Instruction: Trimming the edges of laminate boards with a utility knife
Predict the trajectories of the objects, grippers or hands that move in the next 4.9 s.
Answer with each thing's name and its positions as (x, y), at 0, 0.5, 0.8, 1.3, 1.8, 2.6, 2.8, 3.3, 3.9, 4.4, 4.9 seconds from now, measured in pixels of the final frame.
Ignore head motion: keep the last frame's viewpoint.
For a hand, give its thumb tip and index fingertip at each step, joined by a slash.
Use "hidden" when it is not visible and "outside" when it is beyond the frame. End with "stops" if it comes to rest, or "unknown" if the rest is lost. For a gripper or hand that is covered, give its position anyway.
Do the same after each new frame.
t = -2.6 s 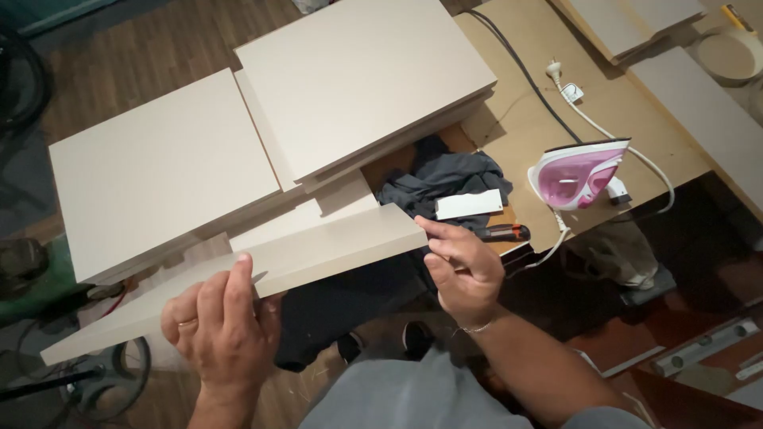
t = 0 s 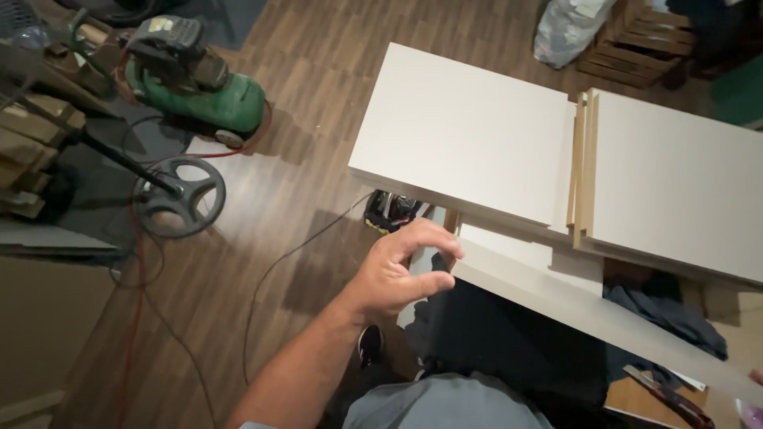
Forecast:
white laminate board: (590, 315) (597, 319) (604, 317) (609, 320) (589, 330) (518, 343) (530, 351) (528, 326) (431, 186) (444, 160) (460, 151)
left hand: (458, 285)/(458, 249) (461, 267)/(467, 259) (465, 253)/(465, 258) (466, 267)/(474, 261) (440, 255)/(449, 260) (411, 341)/(418, 319) (418, 345)/(421, 330) (390, 335)/(391, 329) (323, 166)/(324, 173) (340, 139)/(339, 141) (367, 153)/(355, 125)

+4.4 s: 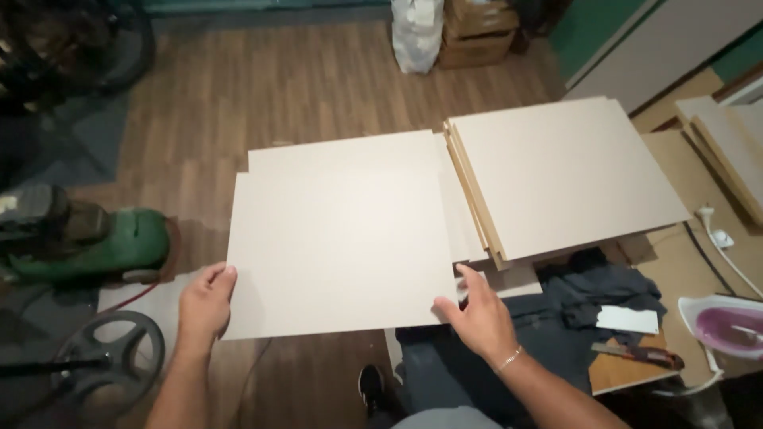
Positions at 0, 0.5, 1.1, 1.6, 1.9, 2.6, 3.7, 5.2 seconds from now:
white laminate board: (343, 244) (352, 234) (355, 228) (355, 208) (354, 206) (353, 206) (350, 206) (359, 210)
left hand: (231, 271)/(232, 269) (260, 281)/(238, 254) (291, 336)/(269, 279) (281, 302)/(265, 269) (275, 302)/(264, 269) (268, 304)/(263, 272) (265, 300)/(260, 269) (520, 248)/(486, 235)
right hand: (438, 305)/(455, 273) (448, 303)/(450, 258) (459, 279)/(460, 234) (458, 268)/(460, 224) (459, 265)/(460, 223) (462, 267)/(462, 225) (468, 261)/(460, 223) (640, 172)/(650, 181)

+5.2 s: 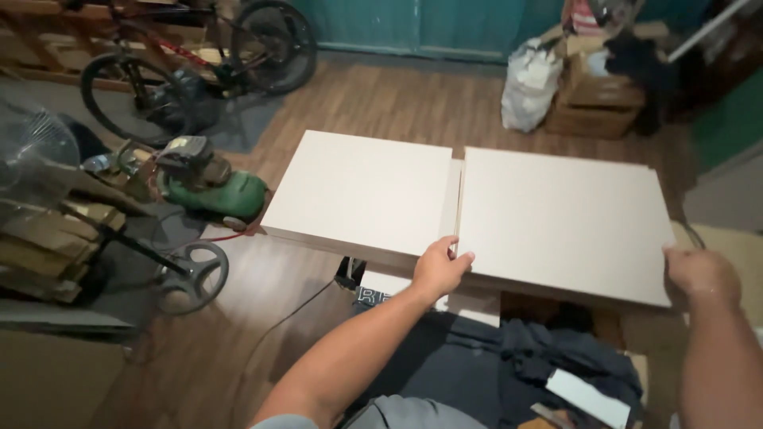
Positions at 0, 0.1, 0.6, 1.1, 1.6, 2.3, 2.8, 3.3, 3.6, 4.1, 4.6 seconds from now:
white laminate board: (560, 223) (562, 220) (578, 222) (585, 224) (573, 238) (566, 248) (553, 256) (430, 389) (409, 384) (412, 369) (409, 351)
left hand: (472, 254)/(457, 241) (476, 257)/(459, 253) (414, 266)/(411, 233) (416, 258)/(411, 238) (431, 260)/(422, 238) (468, 249)/(455, 253) (443, 264)/(428, 273) (323, 416)/(301, 414) (312, 411)/(288, 411) (311, 402)/(304, 410) (308, 409)/(302, 424)
right hand: (668, 244)/(688, 263) (669, 243)/(687, 259) (689, 241)/(699, 261) (695, 249)/(693, 244) (702, 265)/(710, 296) (694, 290)/(698, 304) (680, 319)/(674, 336) outside outside outside outside

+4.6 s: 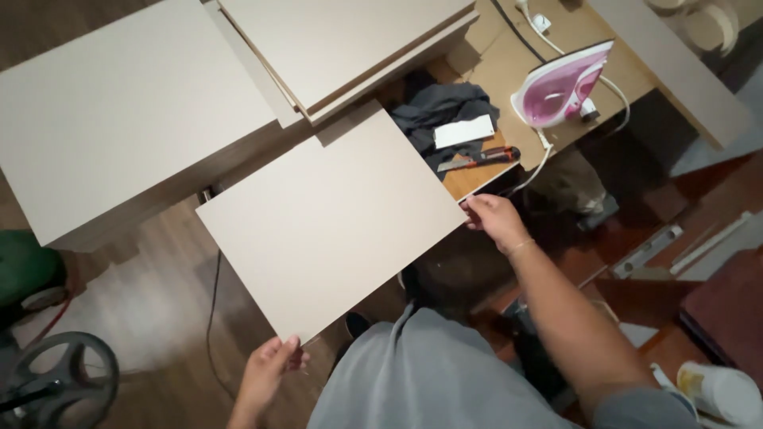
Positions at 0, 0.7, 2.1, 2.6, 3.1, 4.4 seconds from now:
red and black utility knife: (480, 158) (477, 164) (500, 248) (485, 222) (481, 243) (475, 244)
left hand: (295, 338)/(301, 352) (319, 264)/(289, 246) (410, 163)/(381, 135) (409, 164)/(383, 137) (416, 155)/(384, 131) (404, 161)/(380, 137)
right hand: (470, 197)/(464, 206) (485, 173)/(487, 157) (490, 229)/(467, 224) (468, 223)/(469, 222) (471, 223)/(464, 243) (458, 220)/(459, 231)

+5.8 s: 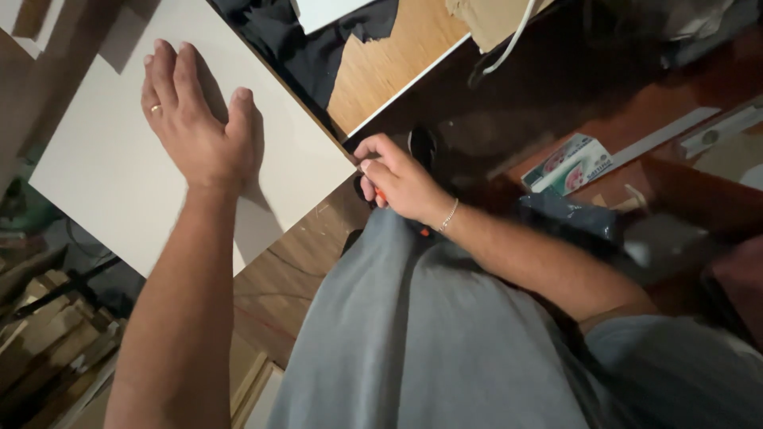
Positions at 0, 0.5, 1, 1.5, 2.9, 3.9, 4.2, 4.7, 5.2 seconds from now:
red and black utility knife: (387, 199) (396, 203) (422, 210) (388, 190) (391, 194) (401, 189) (383, 199) (394, 182) (385, 183)
right hand: (366, 163)/(361, 165) (368, 170)/(361, 155) (394, 149)/(400, 171) (375, 165)/(374, 176) (366, 165)/(360, 179) (391, 145)/(372, 170) (354, 160)/(355, 167) (363, 161)/(368, 168) (364, 183)/(350, 154)

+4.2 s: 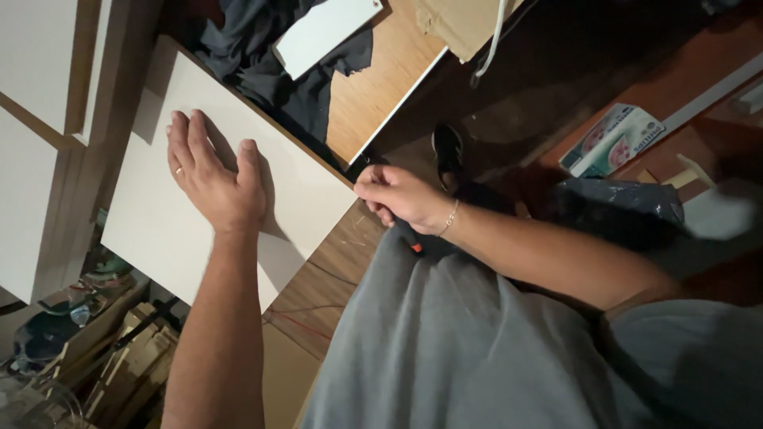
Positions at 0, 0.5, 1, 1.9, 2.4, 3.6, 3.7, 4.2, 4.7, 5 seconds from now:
red and black utility knife: (393, 217) (403, 198) (390, 204) (432, 197) (426, 222) (420, 204) (416, 205) (401, 219) (389, 239) (391, 242)
left hand: (250, 141)/(196, 113) (247, 141)/(194, 112) (250, 139)/(193, 111) (362, 236)/(358, 211) (232, 232)/(215, 215) (198, 229)/(157, 200) (198, 228)/(154, 200) (197, 225)/(157, 198) (188, 232)/(150, 204) (187, 233)/(151, 204)
right hand: (360, 185)/(362, 191) (370, 183)/(376, 189) (370, 206)/(352, 181) (410, 166)/(411, 177) (419, 166)/(404, 190) (399, 184)/(397, 185) (395, 186)/(395, 187) (377, 202)/(378, 201) (366, 207)/(374, 228) (367, 212)/(372, 227)

